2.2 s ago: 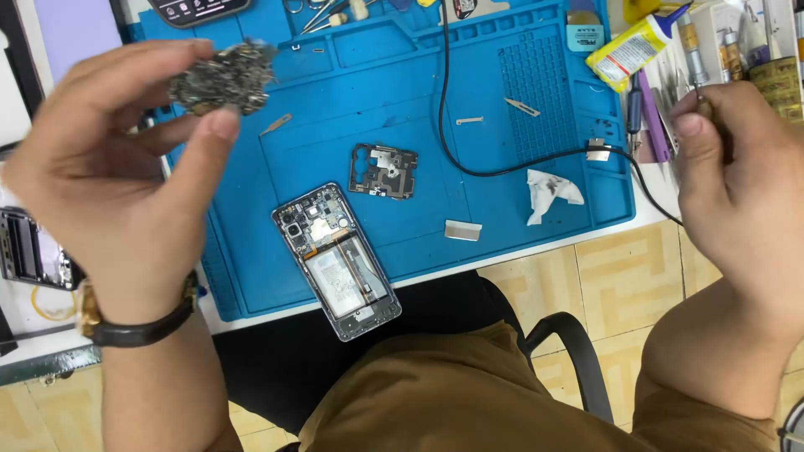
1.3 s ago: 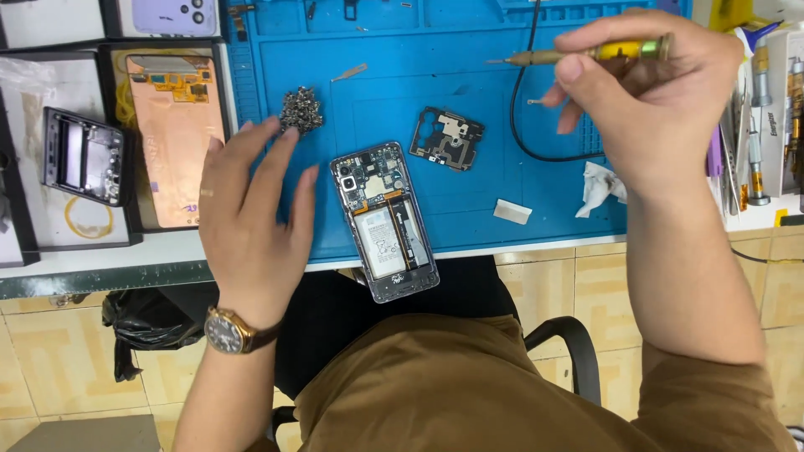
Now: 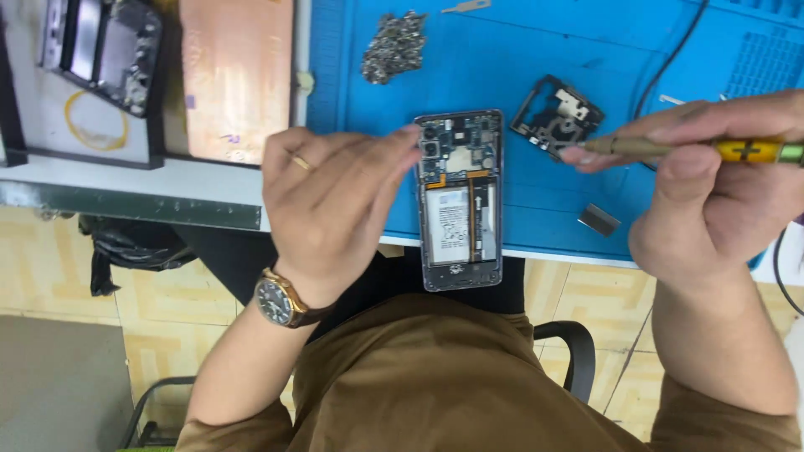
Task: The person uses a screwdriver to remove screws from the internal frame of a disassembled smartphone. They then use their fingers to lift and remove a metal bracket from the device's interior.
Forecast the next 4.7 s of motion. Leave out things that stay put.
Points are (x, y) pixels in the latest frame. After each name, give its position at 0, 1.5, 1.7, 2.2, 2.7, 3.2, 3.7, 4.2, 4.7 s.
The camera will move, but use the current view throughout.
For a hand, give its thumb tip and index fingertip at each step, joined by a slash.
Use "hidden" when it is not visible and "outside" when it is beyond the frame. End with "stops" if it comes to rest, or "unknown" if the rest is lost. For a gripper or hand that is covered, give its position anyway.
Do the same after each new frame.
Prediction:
gold and green precision screwdriver: (697, 149) (524, 160) (522, 162) (593, 170) (537, 187) (505, 189) (479, 196) (459, 187) (445, 181)
opened smartphone with exposed battery: (460, 201) (451, 192) (451, 192) (451, 192) (445, 185) (444, 189) (447, 198) stops
left hand: (418, 149)/(414, 137) (434, 176)/(424, 176) (429, 176)/(421, 178) (462, 245)/(423, 163) (451, 275)/(429, 157) (392, 318)/(404, 218) (457, 311)/(439, 193) (469, 297)/(431, 187) (460, 290)/(427, 188)
right hand: (677, 155)/(621, 139) (509, 168)/(489, 153) (505, 168)/(489, 158) (562, 175)/(554, 159) (516, 197)/(520, 171) (474, 204)/(480, 178) (450, 191)/(444, 183) (509, 158)/(492, 186) (514, 208)/(465, 174)

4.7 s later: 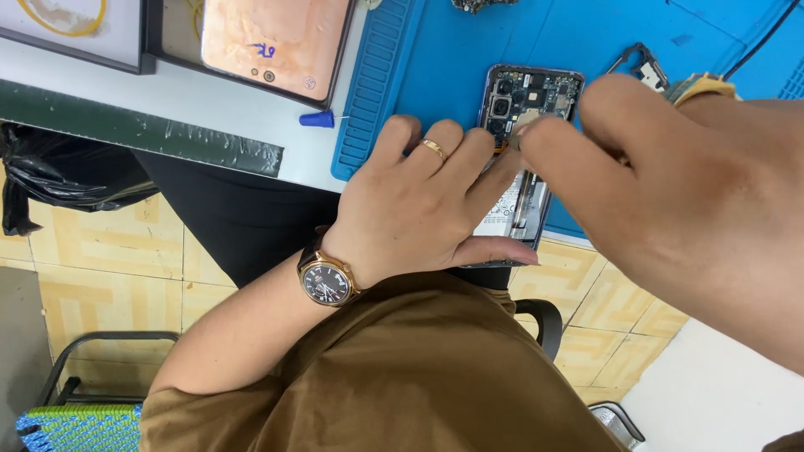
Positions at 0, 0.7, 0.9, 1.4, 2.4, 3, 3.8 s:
gold and green precision screwdriver: (520, 138) (554, 141) (737, 146) (594, 201) (716, 151) (784, 187) (584, 303)
black motherboard cover bracket: (641, 68) (641, 68) (641, 68) (641, 68) (641, 68) (647, 159) (551, 209)
left hand: (542, 267)/(509, 143) (546, 247)/(515, 147) (542, 266)/(545, 126) (556, 264)/(552, 131) (565, 263)/(558, 134) (568, 185)/(523, 174) (511, 199)/(516, 205)
right hand: (597, 180)/(555, 132) (547, 169)/(595, 159) (703, 208)/(706, 125) (603, 147)/(562, 141) (633, 160)/(703, 72) (698, 154)/(723, 147) (599, 262)/(572, 248)

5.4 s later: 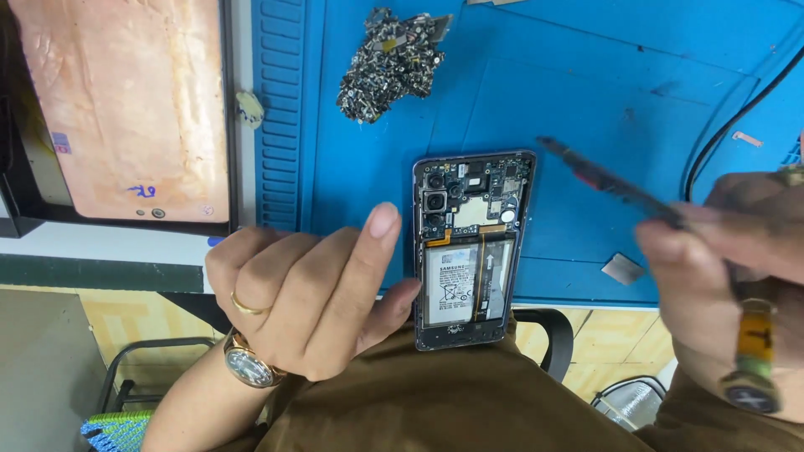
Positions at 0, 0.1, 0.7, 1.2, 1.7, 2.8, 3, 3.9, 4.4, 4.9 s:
gold and green precision screwdriver: (754, 320) (694, 329) (782, 290) outside (531, 354) (536, 328) (533, 326) (532, 316) (535, 316) (540, 332)
black motherboard cover bracket: (612, 183) (566, 196) (692, 147) (680, 138) (486, 213) (478, 203) (476, 202) (477, 199) (478, 199) (487, 207)
left hand: (410, 292)/(386, 218) (397, 287)/(379, 211) (409, 283)/(396, 202) (414, 284)/(399, 207) (402, 277)/(402, 210) (378, 270)/(426, 197) (379, 264)/(426, 195) (401, 269)/(427, 236) (406, 287)/(433, 247) (419, 320)/(459, 249)
right hand: (700, 217)/(700, 249) (639, 231)/(691, 284) (728, 183)/(749, 178) (711, 189)/(754, 201) (511, 256)/(520, 258) (522, 259)/(505, 243) (510, 256)/(502, 238) (535, 266)/(501, 229) (564, 248)/(504, 233) (556, 271)/(520, 239)

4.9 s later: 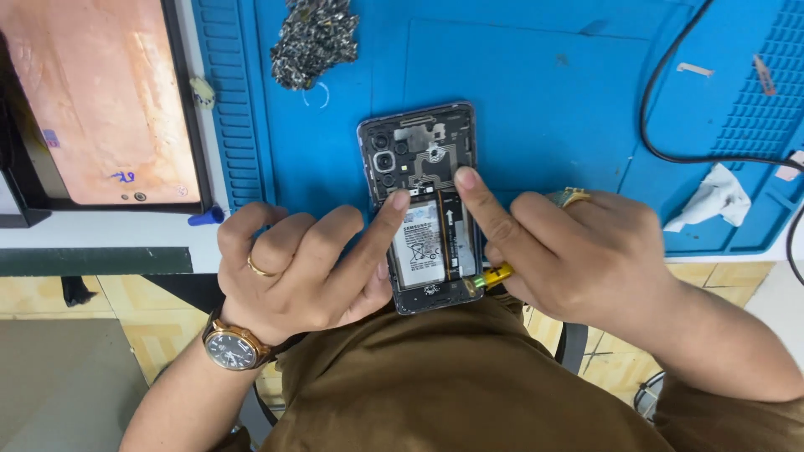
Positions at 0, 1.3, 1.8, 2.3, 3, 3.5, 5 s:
gold and green precision screwdriver: (496, 275) hidden hidden outside (391, 209) (389, 220) (391, 194)
black motherboard cover bracket: (418, 153) (395, 173) stops
left hand: (367, 265)/(402, 198) (364, 309)/(345, 246) (341, 323)/(320, 256) (321, 312)/(308, 278) (349, 251)/(313, 241) (345, 246)/(309, 243) (340, 255)/(319, 259)

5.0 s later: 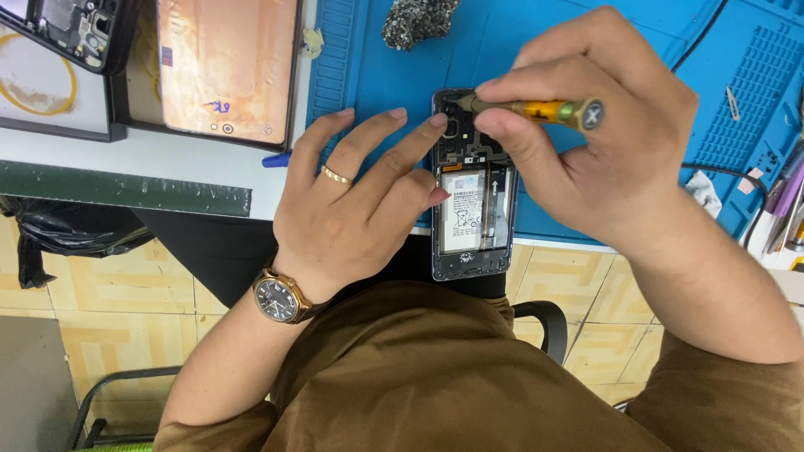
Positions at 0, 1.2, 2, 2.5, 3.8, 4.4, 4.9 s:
gold and green precision screwdriver: (525, 110) (554, 68) hidden hidden (597, 141) (559, 182) (551, 192)
left hand: (447, 178)/(417, 188) (446, 176)/(416, 186) (448, 196)/(412, 191) (439, 187)/(425, 188) (441, 187)/(428, 190) (439, 181)/(427, 190) (428, 181)/(424, 192)
right hand: (484, 113)/(489, 88) (526, 70)/(515, 59) (493, 110)/(501, 78) (568, 68)/(514, 71) (532, 161)/(549, 126) (537, 204)/(517, 174) (539, 214)/(522, 178)

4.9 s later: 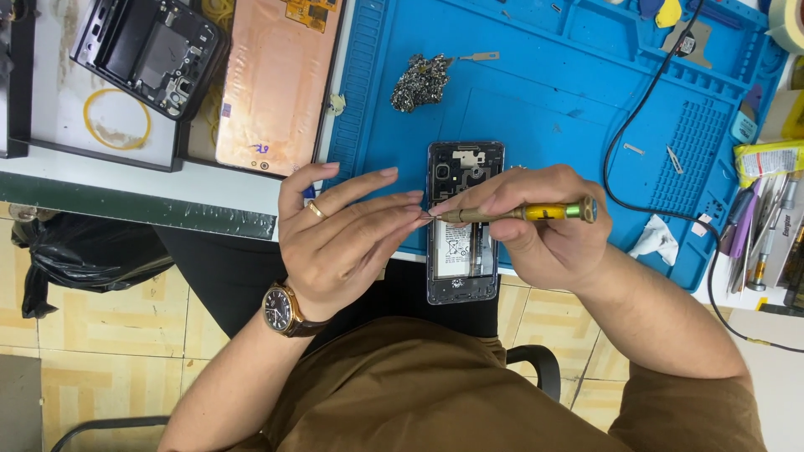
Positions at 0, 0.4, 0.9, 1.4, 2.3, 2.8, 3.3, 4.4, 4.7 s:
gold and green precision screwdriver: (509, 213) (506, 214) (506, 220) (506, 222) (506, 223) (506, 224) (505, 224) (521, 219) (535, 185)
left hand: (420, 208)/(417, 216) (420, 206)/(419, 215) (421, 207)/(420, 215) (423, 207)/(421, 215) (423, 206)/(422, 218) (423, 207)/(419, 219) (423, 207)/(419, 218) (442, 191)/(439, 193) (439, 203)/(433, 196)
right hand: (501, 229)/(488, 204) (495, 233)/(486, 206) (489, 243)/(481, 214) (489, 246)/(482, 214) (485, 247)/(480, 216) (485, 245)/(481, 216) (484, 246)/(480, 217) (489, 233)/(496, 205) (507, 191)/(507, 172)

